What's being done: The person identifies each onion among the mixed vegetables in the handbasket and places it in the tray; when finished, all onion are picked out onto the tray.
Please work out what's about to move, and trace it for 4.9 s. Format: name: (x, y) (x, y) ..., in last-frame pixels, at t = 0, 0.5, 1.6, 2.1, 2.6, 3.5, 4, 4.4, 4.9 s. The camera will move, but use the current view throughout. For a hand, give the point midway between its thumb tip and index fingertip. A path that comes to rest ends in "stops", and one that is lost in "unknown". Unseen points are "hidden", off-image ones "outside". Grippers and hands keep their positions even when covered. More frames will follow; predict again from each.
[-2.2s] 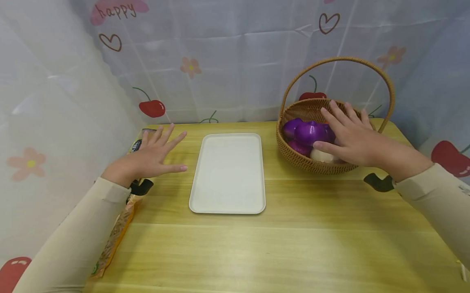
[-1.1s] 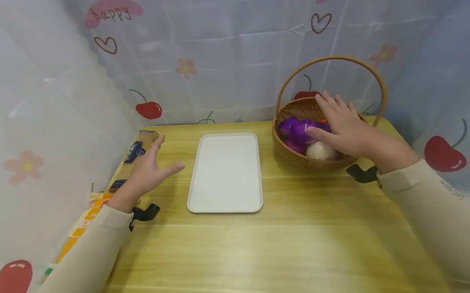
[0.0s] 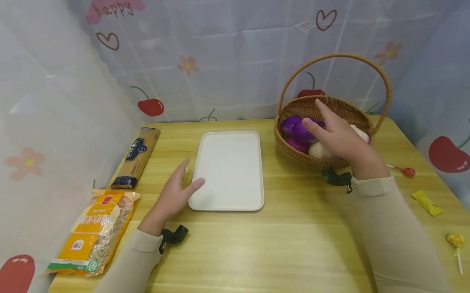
purple onion: (303, 130) (303, 130) (309, 130) (309, 129) (308, 130) (307, 129) (303, 128) (298, 128) (281, 135)
left hand: (199, 168) (205, 179) (206, 189) unknown
right hand: (312, 109) (307, 117) (306, 124) (306, 124) (306, 124) (303, 124) (300, 122) (294, 123) (277, 132)

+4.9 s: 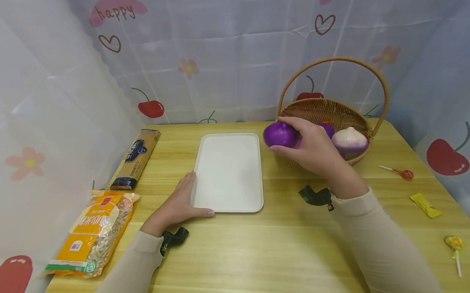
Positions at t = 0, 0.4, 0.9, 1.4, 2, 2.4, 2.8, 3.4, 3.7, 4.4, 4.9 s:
purple onion: (280, 136) (264, 148) (249, 166) (244, 181) (243, 192) (243, 194) (244, 194) (246, 194) stops
right hand: (276, 134) (261, 146) (246, 166) (241, 182) (241, 194) (241, 197) (243, 196) (242, 197) (241, 197) (238, 191) (252, 162)

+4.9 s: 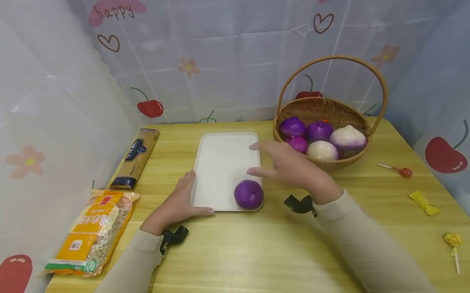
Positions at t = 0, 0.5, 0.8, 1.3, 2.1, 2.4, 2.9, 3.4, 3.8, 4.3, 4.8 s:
right hand: (252, 161) (301, 121) (331, 108) (356, 102) (354, 105) unknown

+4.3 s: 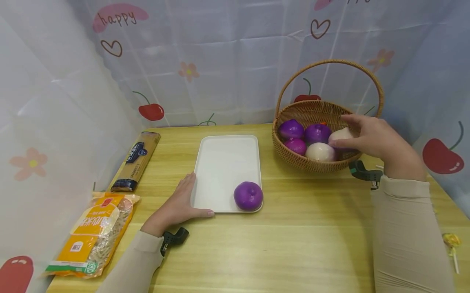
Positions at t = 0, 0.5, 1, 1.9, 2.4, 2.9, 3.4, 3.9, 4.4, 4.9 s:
white onion with purple base: (343, 140) (343, 140) (343, 140) (329, 131) (294, 134) (266, 145) (247, 166) (246, 170) stops
right hand: (337, 129) (337, 134) (337, 135) (323, 125) (291, 131) (264, 143) (244, 165) stops

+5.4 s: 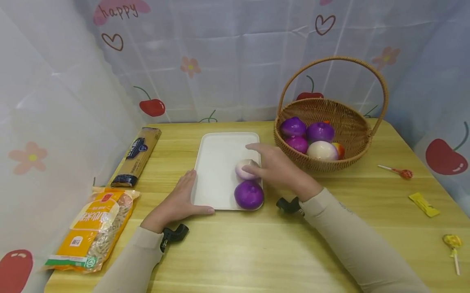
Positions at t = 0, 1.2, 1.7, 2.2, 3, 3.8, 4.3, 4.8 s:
right hand: (247, 156) (320, 111) (323, 113) (321, 116) (316, 124) (313, 131) (312, 138) (313, 141)

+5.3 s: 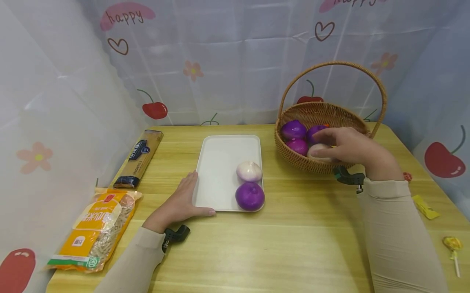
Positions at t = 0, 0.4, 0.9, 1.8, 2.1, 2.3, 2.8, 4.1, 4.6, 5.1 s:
white onion: (321, 154) (321, 154) (321, 153) (320, 154) (321, 153) (322, 152) (324, 147) (280, 128) (249, 143) (246, 150)
right hand: (313, 147) (314, 150) (315, 152) (316, 152) (317, 151) (318, 149) (321, 137) (283, 120) (248, 135) (245, 140)

